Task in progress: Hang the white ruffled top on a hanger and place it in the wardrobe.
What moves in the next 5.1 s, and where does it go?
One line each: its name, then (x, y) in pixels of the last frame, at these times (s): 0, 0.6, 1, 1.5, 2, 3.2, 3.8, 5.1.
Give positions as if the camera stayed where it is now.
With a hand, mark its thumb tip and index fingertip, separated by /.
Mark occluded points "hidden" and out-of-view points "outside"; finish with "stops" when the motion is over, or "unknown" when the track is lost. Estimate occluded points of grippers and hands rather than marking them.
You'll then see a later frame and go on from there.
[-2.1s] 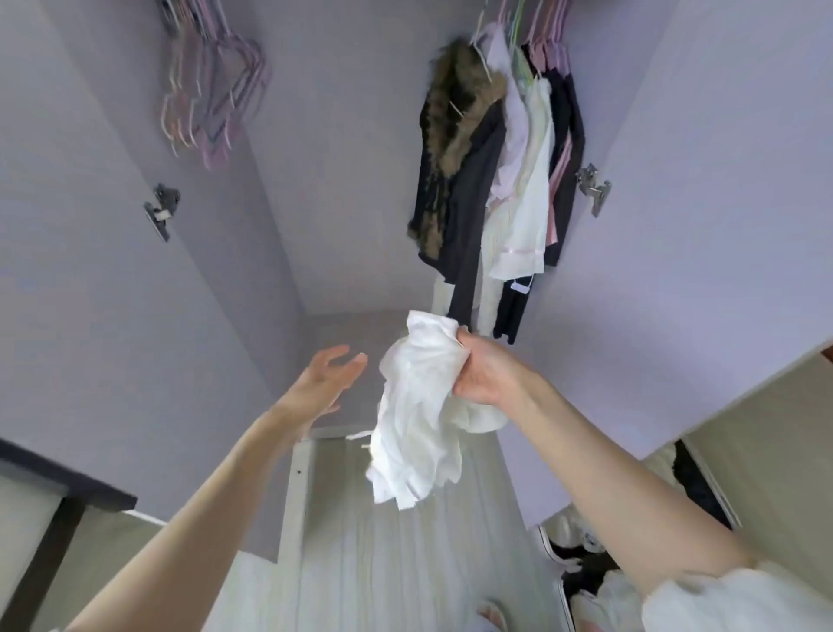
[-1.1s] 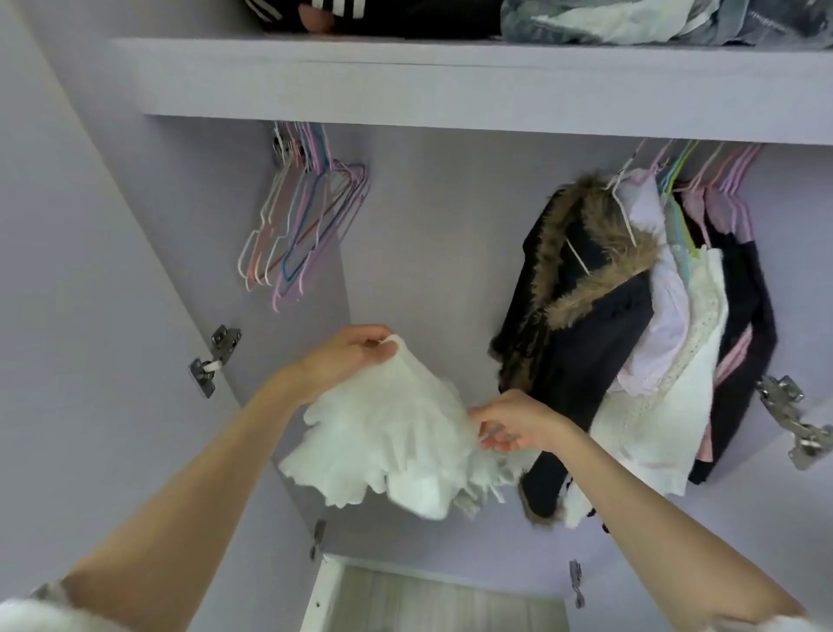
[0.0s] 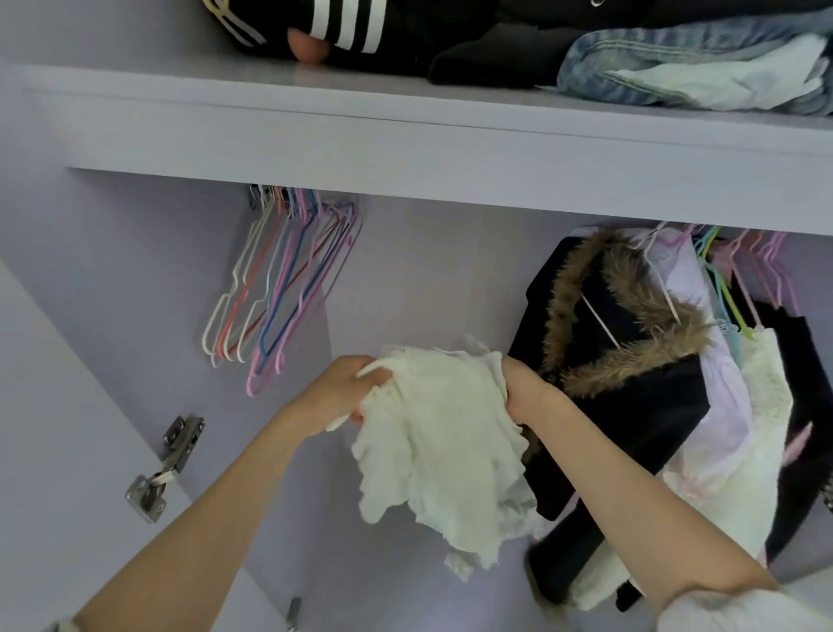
white ruffled top: (442, 443) (381, 453) (404, 473) (360, 480) (388, 473) (250, 510) (269, 530) (326, 514)
pink hanger: hidden hidden hidden (318, 281) (318, 281) (293, 285) (379, 303) (483, 469)
left hand: (387, 370)/(396, 381) (401, 371)/(385, 344) (360, 383)/(352, 397) (334, 374)/(324, 391) (389, 410)/(376, 377) (240, 401)/(252, 398) (276, 433)/(300, 427) (307, 408)/(307, 410)
right hand: (462, 356)/(451, 369) (418, 386)/(410, 391) (397, 374)/(393, 399) (442, 389)/(445, 404) (377, 368)/(370, 375) (291, 298)/(291, 300) (378, 308)/(380, 312) (480, 412)/(493, 451)

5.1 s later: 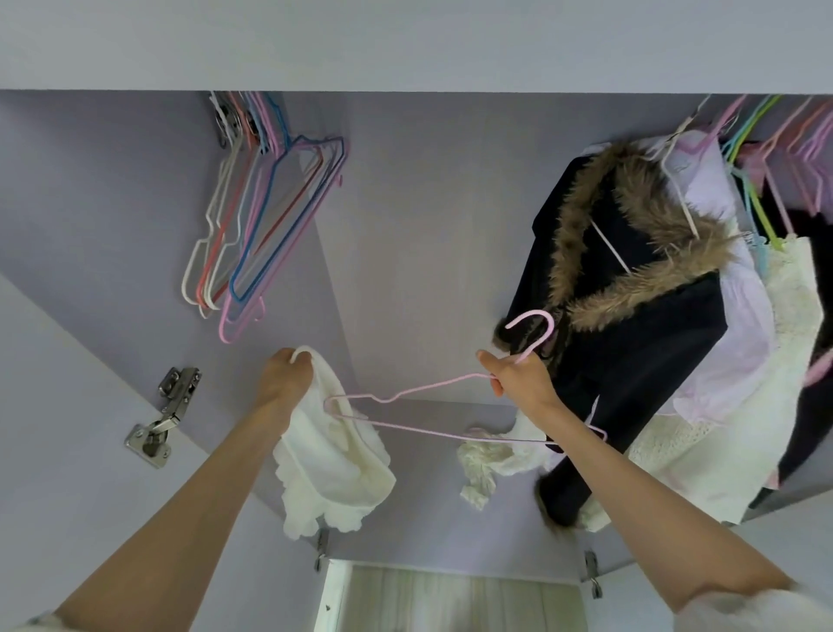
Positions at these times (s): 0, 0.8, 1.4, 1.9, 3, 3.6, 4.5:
white ruffled top: (331, 453) (362, 410) (365, 404) (392, 423) (418, 418) (420, 413) (413, 436)
pink hanger: (482, 404) (459, 356) (416, 277) (379, 335) (380, 367) (382, 361) (386, 393)
left hand: (302, 354)/(304, 356) (395, 299)/(392, 305) (376, 216)/(336, 269) (347, 287)/(322, 342) (346, 339)/(354, 346) (346, 335)/(355, 350) (364, 363)/(359, 382)
right hand: (481, 350)/(494, 387) (455, 280)/(461, 310) (409, 385)/(414, 370) (496, 372)/(488, 371) (538, 357)/(521, 367) (537, 333)/(541, 346) (508, 307)/(526, 333)

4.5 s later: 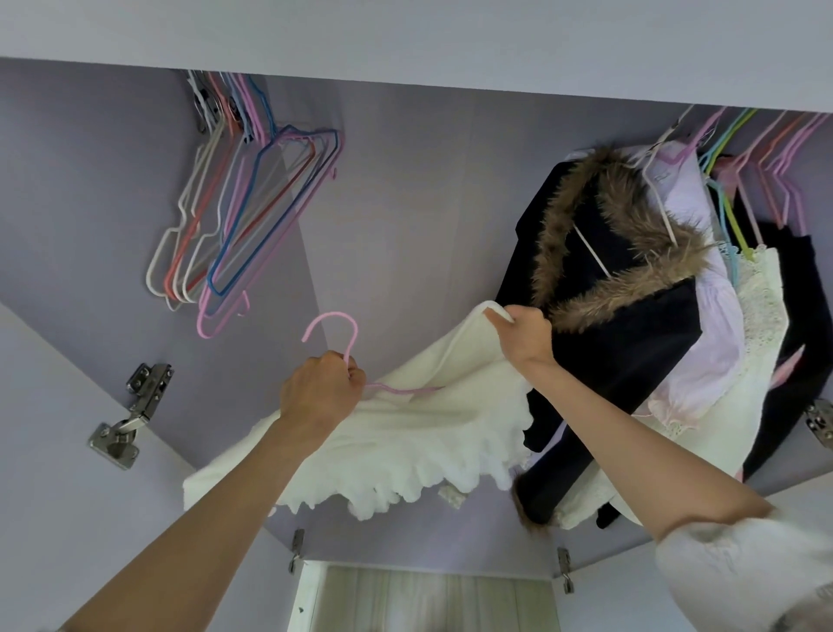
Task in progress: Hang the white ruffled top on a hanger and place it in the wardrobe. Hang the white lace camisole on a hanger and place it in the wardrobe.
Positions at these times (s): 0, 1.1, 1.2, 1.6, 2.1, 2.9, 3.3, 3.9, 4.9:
white ruffled top: (397, 437) (425, 369) (435, 370) (538, 368) (567, 287) (566, 299) (575, 297) stops
pink hanger: (371, 394) (423, 301) (438, 297) (546, 262) (635, 175) (629, 178) (629, 171) stops
left hand: (347, 362)/(342, 381) (353, 321)/(343, 324) (357, 319)/(347, 325) (425, 291)/(434, 261) (528, 163)/(595, 47) (507, 243)/(574, 134) (587, 548)/(596, 506) outside outside
right hand: (493, 308)/(511, 334) (543, 329)/(567, 344) (557, 332)/(584, 346) (635, 328)/(644, 358) (679, 244)/(676, 264) (675, 301)/(670, 298) (672, 603)/(660, 593) outside outside

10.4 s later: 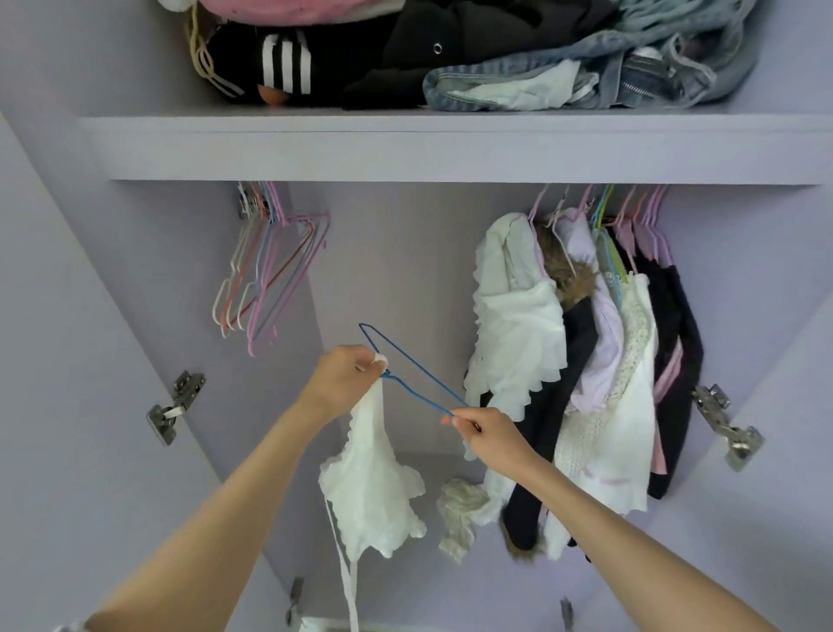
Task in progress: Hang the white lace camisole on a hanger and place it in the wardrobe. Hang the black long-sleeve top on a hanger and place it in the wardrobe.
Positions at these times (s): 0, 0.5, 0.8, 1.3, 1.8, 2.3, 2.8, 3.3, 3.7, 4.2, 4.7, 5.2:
white lace camisole: (370, 482) (441, 393) (480, 317) (476, 338) stops
blue wire hanger: (414, 375) (484, 304) (525, 263) (527, 268) (514, 262) stops
left hand: (379, 361)/(369, 383) (374, 257)/(390, 218) (402, 211)/(409, 146) (421, 218)/(409, 142) (417, 257)/(419, 188) (503, 515)/(520, 500) outside outside outside outside outside outside
right hand: (458, 417)/(440, 421) (495, 338)/(485, 339) (541, 264)/(523, 266) (532, 270)/(526, 275) (574, 342)/(574, 347) (593, 611)/outside outside outside outside outside outside unknown

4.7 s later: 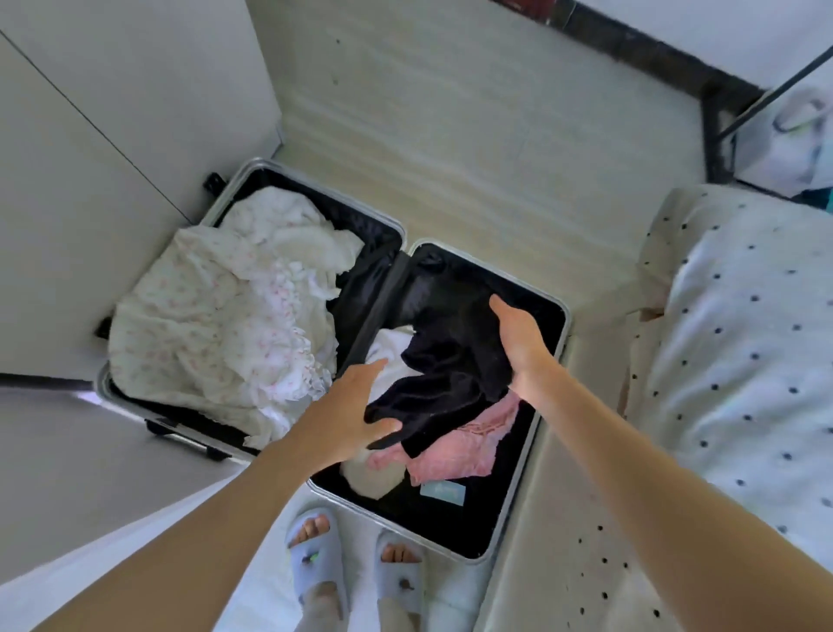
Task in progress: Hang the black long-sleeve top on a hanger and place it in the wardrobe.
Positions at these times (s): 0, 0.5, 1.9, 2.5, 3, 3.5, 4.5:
left hand: (402, 416)/(388, 352) (242, 494)/outside unknown

